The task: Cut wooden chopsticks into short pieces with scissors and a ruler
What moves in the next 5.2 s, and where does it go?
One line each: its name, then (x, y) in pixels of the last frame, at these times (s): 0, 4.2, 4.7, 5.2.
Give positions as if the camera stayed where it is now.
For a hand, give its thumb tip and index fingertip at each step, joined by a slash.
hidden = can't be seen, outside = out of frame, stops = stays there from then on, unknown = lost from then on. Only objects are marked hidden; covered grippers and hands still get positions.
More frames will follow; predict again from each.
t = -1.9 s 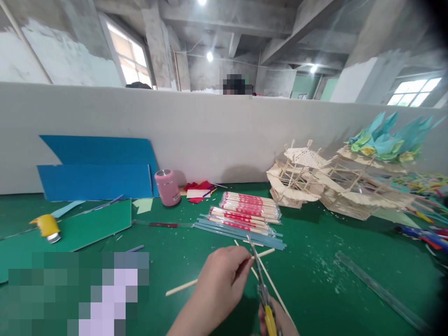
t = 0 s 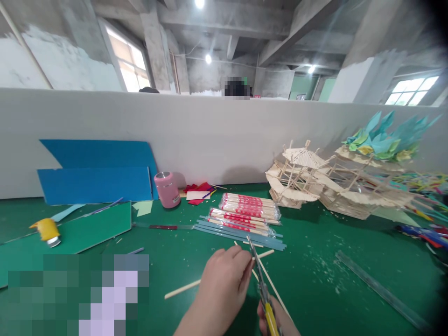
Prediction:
scissors with red and yellow handles: (265, 295) (263, 301) (265, 297) (272, 309)
wooden chopstick: (220, 273) (219, 274) (216, 280) (222, 282)
left hand: (248, 261)/(251, 274) (246, 265)/(247, 282) (243, 265)/(249, 279) (253, 267)/(251, 291)
right hand: (257, 285)/(259, 313) (253, 294)/(259, 321) (261, 305)/(257, 310) (262, 321)/(262, 327)

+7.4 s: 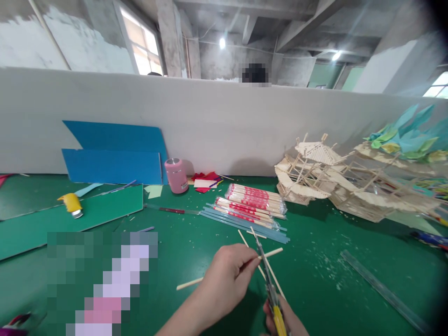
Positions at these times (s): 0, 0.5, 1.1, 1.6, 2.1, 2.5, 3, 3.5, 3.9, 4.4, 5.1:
scissors with red and yellow handles: hidden hidden (326, 293) (338, 293) (338, 293) (338, 293) (338, 293) (338, 293) (329, 296) (323, 276) (298, 276)
wooden chopstick: (230, 269) (232, 267) (228, 243) (228, 258) (223, 252) (230, 257) (238, 243) (240, 237) (239, 239) (245, 245) (239, 246)
left hand: (257, 258)/(256, 282) (260, 253)/(262, 270) (249, 231)/(252, 241) (258, 255)/(258, 267) (249, 247)/(251, 257) (261, 254)/(261, 272) (259, 244)/(263, 249) (255, 236)/(259, 241) (257, 235)/(261, 244) (264, 242)/(268, 250) (261, 245)/(269, 253)

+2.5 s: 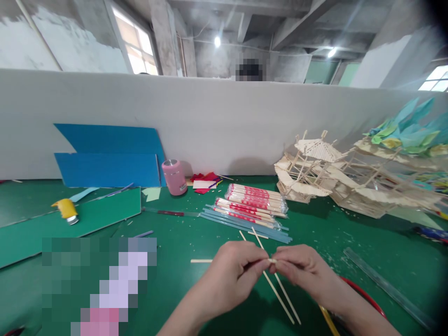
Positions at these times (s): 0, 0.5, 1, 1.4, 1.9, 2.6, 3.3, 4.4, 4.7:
scissors with red and yellow handles: (346, 297) (346, 297) (346, 297) (335, 298) (330, 279) (305, 282) (301, 283) (328, 281) (335, 286)
wooden chopstick: (232, 261) (241, 247) (243, 240) (242, 243) (248, 248) (241, 250) (235, 251) (218, 254) (217, 276)
left hand: (265, 257)/(265, 277) (263, 247)/(267, 252) (258, 239)/(263, 244) (260, 238)/(264, 247) (268, 245)/(272, 253) (265, 248)/(273, 256) (265, 251)/(272, 265) (253, 245)/(255, 259) (246, 270)/(245, 283)
right hand: (277, 267)/(276, 286) (264, 286)/(267, 305) (298, 294)/(288, 279) (350, 304)/(339, 287) (342, 294)/(325, 269) (295, 313)/(291, 266) (303, 319)/(293, 266) (317, 285)/(320, 269) unknown

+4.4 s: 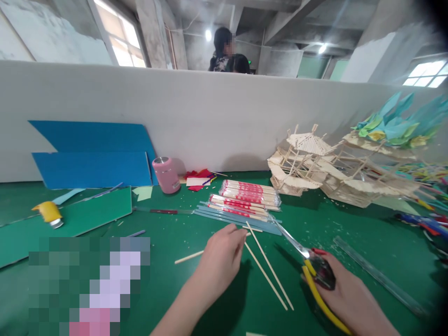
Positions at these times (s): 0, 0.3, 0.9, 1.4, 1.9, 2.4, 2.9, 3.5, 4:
scissors with red and yellow handles: (317, 267) (323, 272) (335, 282) stops
wooden chopstick: (210, 249) (211, 270) (224, 279) (220, 287) (227, 290) (231, 292) (237, 290) (218, 306) (223, 299)
wooden chopstick: (260, 267) (260, 267) (254, 256) (262, 255) (262, 255) (255, 249) (257, 249) (236, 295) (234, 293)
wooden chopstick: (270, 265) (270, 265) (258, 256) (265, 252) stops
short chopstick piece: (255, 334) (255, 334) (255, 334) outside (249, 260) (241, 260) stops
left hand: (245, 238)/(247, 251) (239, 263)/(239, 276) (236, 285)/(236, 274) (235, 283)/(234, 288) (241, 287)/(242, 292) (245, 289)/(246, 294) (244, 298)/(241, 294) (222, 274)/(223, 279) (221, 298)/(220, 308)

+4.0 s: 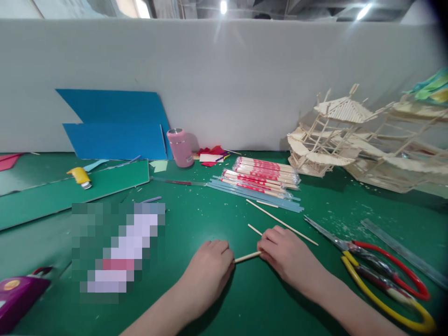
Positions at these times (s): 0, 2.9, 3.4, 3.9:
wooden chopstick: (234, 261) (236, 226) stops
wooden chopstick: (246, 258) (239, 220) stops
left hand: (233, 260)/(231, 270) (240, 236)/(247, 240) stops

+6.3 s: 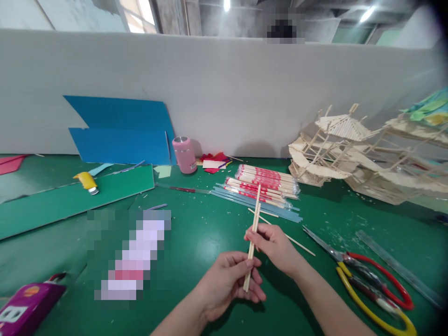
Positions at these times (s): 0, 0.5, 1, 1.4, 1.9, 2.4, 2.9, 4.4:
wooden chopstick: (251, 248) (253, 252) (256, 257) (256, 257) (257, 257) (259, 248) (267, 233) (267, 235)
wooden chopstick: (254, 239) (257, 243) (260, 248) (262, 245) (263, 244) (265, 237) (279, 228) (279, 230)
left hand: (255, 258)/(261, 265) (256, 262)/(263, 272) (260, 267)/(264, 279) (257, 264)/(267, 277) (257, 265)/(267, 277) (255, 262)/(264, 272) (248, 256)/(250, 247) (247, 255)/(249, 247)
right hand: (249, 232)/(246, 243) (254, 223)/(250, 234) (262, 213)/(260, 225) (263, 209)/(261, 220) (265, 209)/(263, 221) (273, 208)/(269, 215) (298, 209)/(290, 214) (300, 213)/(291, 217)

